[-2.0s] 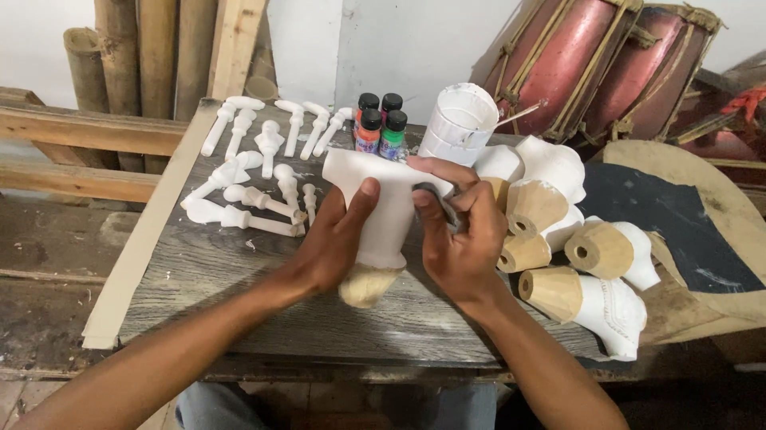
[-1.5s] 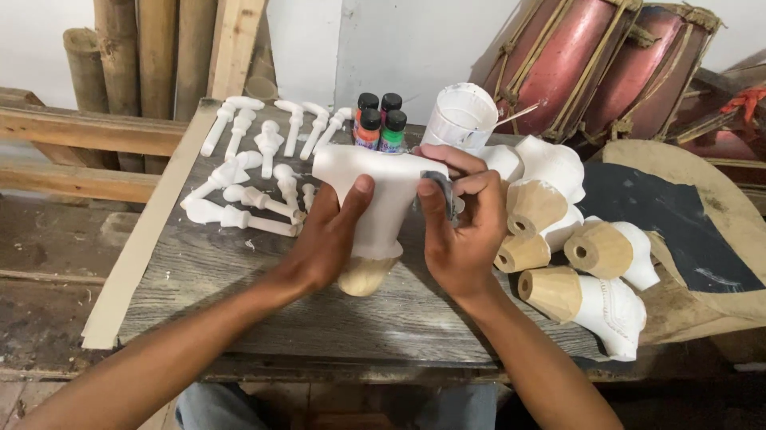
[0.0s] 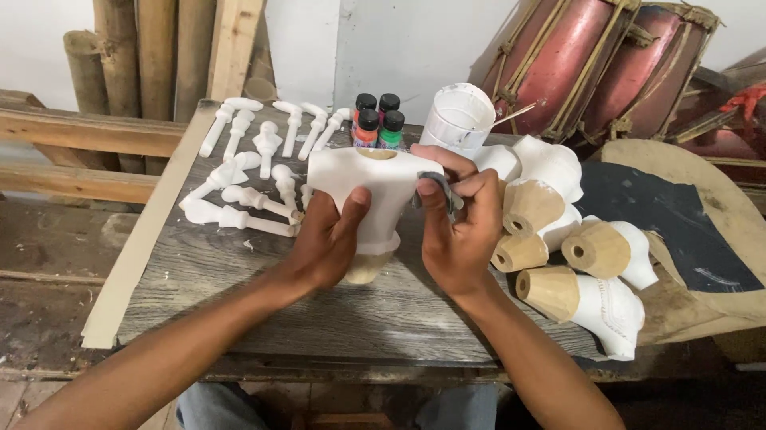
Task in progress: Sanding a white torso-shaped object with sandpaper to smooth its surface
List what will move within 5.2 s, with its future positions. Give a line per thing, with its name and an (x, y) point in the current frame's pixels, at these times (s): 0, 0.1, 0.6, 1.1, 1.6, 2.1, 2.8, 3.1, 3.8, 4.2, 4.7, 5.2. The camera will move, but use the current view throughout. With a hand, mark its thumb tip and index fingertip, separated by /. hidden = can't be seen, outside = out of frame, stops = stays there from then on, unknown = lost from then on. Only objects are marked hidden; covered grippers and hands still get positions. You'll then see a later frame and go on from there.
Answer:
white-painted wooden puppet torso: (376, 205) (376, 203) (359, 197) (370, 203) (370, 204) (375, 210) (374, 208) (373, 211) (368, 207) stops
small folded grey sandpaper: (437, 188) (437, 185) (446, 177) (430, 180) (403, 206) (431, 187) (425, 191) (428, 185) (424, 174) (417, 181) (392, 196) (425, 181)
left hand: (363, 187)/(369, 215) (365, 179)/(372, 208) (394, 166)/(367, 174) (381, 151)/(378, 183) (376, 158)/(384, 189) (369, 174)/(385, 212) (365, 174)/(375, 207) (369, 169)/(378, 196) (365, 157)/(375, 189) (372, 166)/(378, 197) (369, 174)/(379, 204) (368, 181)/(372, 218)
right hand: (426, 183)/(451, 199) (427, 181)/(452, 197) (437, 173)/(454, 188) (418, 174)/(439, 189) (387, 195)/(418, 207) (422, 184)/(443, 201) (414, 191)/(432, 187) (415, 183)/(442, 204) (411, 173)/(438, 192) (410, 179)/(431, 200) (382, 196)/(415, 210) (411, 181)/(436, 203)

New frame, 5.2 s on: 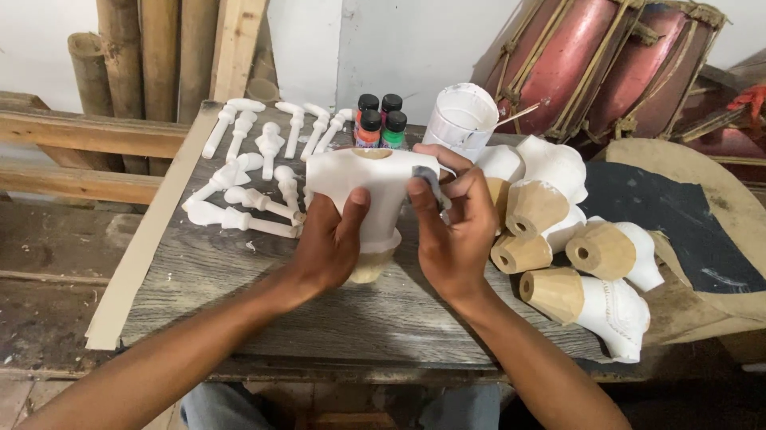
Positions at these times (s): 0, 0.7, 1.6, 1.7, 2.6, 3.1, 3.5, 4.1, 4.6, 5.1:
small folded grey sandpaper: (427, 182) (443, 178) (423, 188) (400, 198) (428, 183) (413, 188) (427, 184) (435, 184) (393, 199) (430, 181)
left hand: (369, 182)/(374, 218) (368, 163)/(380, 193) (379, 167)/(382, 206) (378, 170)/(383, 210) (376, 171)/(382, 215) (370, 175)/(376, 214) (371, 178)/(372, 228) (370, 170)/(381, 210) (368, 177)/(382, 209) (369, 168)/(379, 214)
right hand: (413, 181)/(438, 203) (433, 175)/(457, 196) (406, 188)/(428, 201) (389, 198)/(415, 209) (417, 183)/(438, 203) (398, 187)/(424, 203) (408, 184)/(434, 203) (416, 182)/(444, 208) (385, 197)/(419, 214) (416, 181)/(443, 204)

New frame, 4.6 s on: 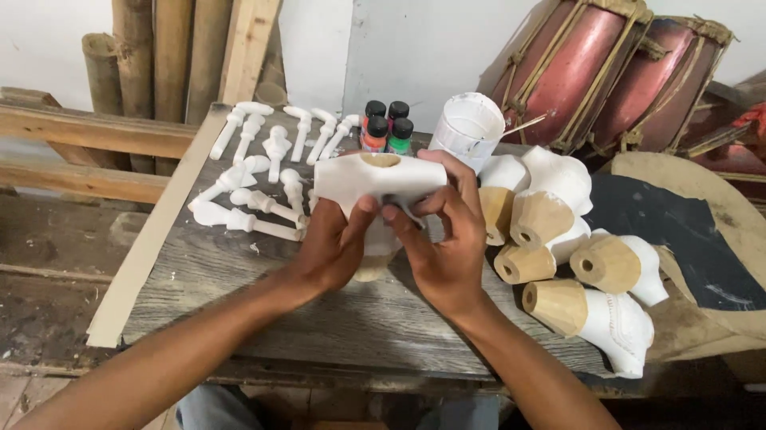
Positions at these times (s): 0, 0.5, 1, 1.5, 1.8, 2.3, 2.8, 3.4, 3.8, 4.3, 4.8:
white-painted wooden puppet torso: (378, 207) (378, 207) (377, 208) (378, 209) (378, 208) (376, 212) (376, 215) (377, 219) (379, 224) (379, 217) (379, 209)
small folded grey sandpaper: (400, 205) (437, 188) (406, 202) (444, 190) (418, 196) (417, 204) (428, 198) (448, 190) (423, 198) (441, 195) (446, 194)
left hand: (376, 183)/(388, 215) (377, 173)/(385, 220) (375, 171)/(386, 212) (371, 176)/(382, 214) (373, 196)/(372, 230) (379, 173)/(387, 214) (372, 173)/(390, 212) (376, 191)/(378, 226) (373, 168)/(399, 205) (436, 220)/(402, 187) (425, 201)/(393, 186)
right hand: (392, 203)/(425, 221) (423, 188)/(449, 211) (393, 200)/(424, 214) (427, 187)/(455, 207) (400, 197)/(429, 214) (402, 201)/(431, 219) (411, 197)/(439, 218) (439, 183)/(451, 205) (412, 196)/(440, 217) (429, 190)/(459, 216) (433, 191)/(459, 209)

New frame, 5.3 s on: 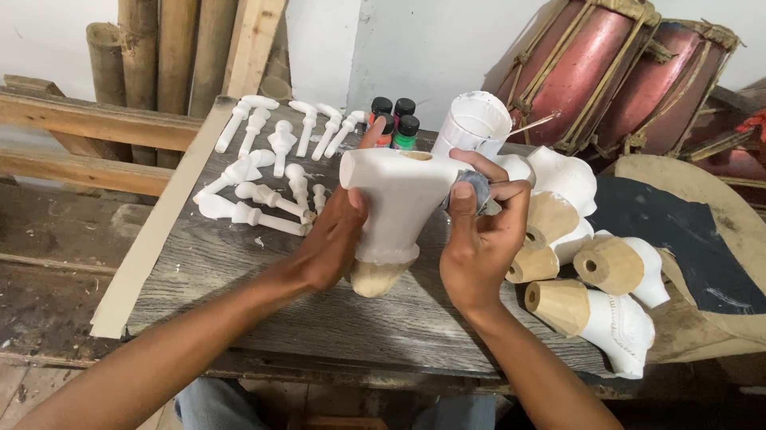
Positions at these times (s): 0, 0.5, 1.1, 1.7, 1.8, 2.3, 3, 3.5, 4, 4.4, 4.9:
white-painted wooden puppet torso: (393, 210) (378, 201) (379, 207) (381, 221) (379, 206) (382, 211) (378, 205) (387, 217) (371, 191) stops
small folded grey sandpaper: (472, 190) (456, 186) (386, 231) (435, 209) (397, 224) (395, 227) (386, 231) (413, 214) (445, 187) (413, 195) (408, 180)
left hand: (358, 185)/(374, 164) (349, 156)/(371, 114) (349, 178)/(381, 146) (371, 178)/(405, 181) (353, 163)/(400, 184) (341, 165)/(393, 184) (366, 173)/(397, 164) (367, 172)/(388, 156) (344, 168)/(363, 117) (338, 188)/(360, 123) (347, 172)/(365, 122)
right hand: (467, 186)/(483, 203) (454, 188)/(472, 194) (377, 230)/(403, 236) (422, 203)/(436, 214) (390, 220)/(399, 229) (376, 221)/(402, 235) (371, 230)/(386, 233) (394, 208)/(428, 229) (442, 179)/(444, 187) (405, 196)/(412, 190) (405, 177)/(414, 178)

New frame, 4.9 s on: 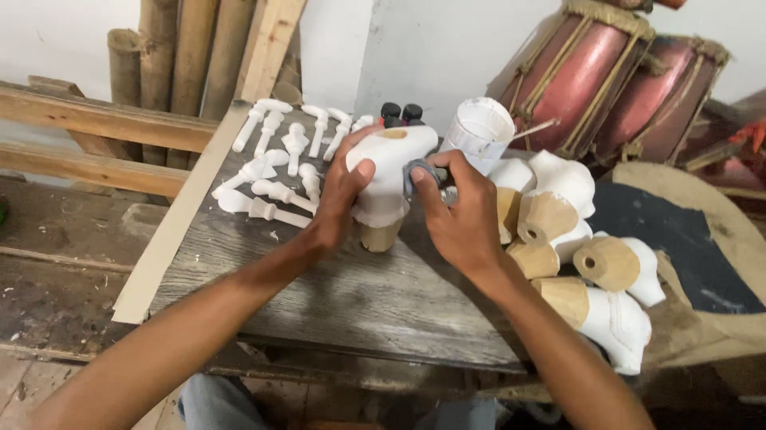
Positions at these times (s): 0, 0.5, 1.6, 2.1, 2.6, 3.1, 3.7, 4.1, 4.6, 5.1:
white-painted wooden puppet torso: (385, 182) (391, 195) (397, 198) (402, 198) (406, 199) (409, 196) (406, 200) (397, 201) stops
small folded grey sandpaper: (420, 176) (417, 182) (438, 184) (433, 195) (428, 217) (450, 198) (437, 203) (460, 178) (447, 181) (450, 180)
left hand: (368, 164)/(381, 121) (364, 132)/(395, 115) (364, 186)/(401, 138) (390, 217)/(404, 150) (411, 247)/(406, 154) (398, 254)/(411, 158) (389, 241)/(408, 159) (354, 223)/(393, 146) (354, 215)/(400, 154) (350, 209)/(400, 149)
right hand: (417, 172)/(426, 174) (403, 184)/(425, 197) (431, 182)/(436, 196) (426, 186)/(428, 202) (417, 212)/(428, 227) (434, 197)/(446, 209) (426, 196)/(433, 215) (458, 173)/(456, 188) (434, 183)/(440, 199) (446, 184)/(451, 188)

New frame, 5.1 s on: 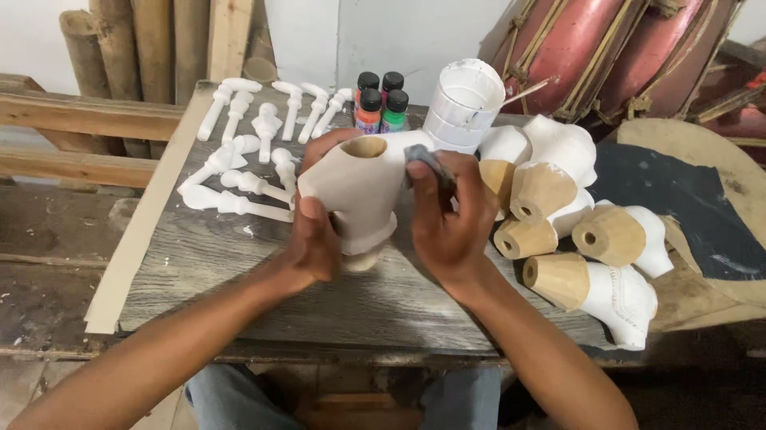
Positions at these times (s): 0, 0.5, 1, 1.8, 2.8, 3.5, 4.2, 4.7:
small folded grey sandpaper: (424, 161) (424, 168) (424, 174) (408, 172) (430, 157) (388, 181) (416, 171) (422, 171)
left hand: (296, 209)/(363, 128) (293, 244)/(341, 127) (289, 242)/(341, 127) (306, 230)/(351, 124) (309, 200)/(361, 128) (300, 180)/(358, 128) (287, 141)/(362, 133) (333, 134)/(379, 152)
right hand: (420, 166)/(427, 170) (406, 171)/(417, 186) (407, 177)/(421, 197) (396, 175)/(419, 185) (425, 163)/(440, 185) (378, 189)/(403, 208) (414, 175)/(423, 181) (420, 174)/(429, 172)

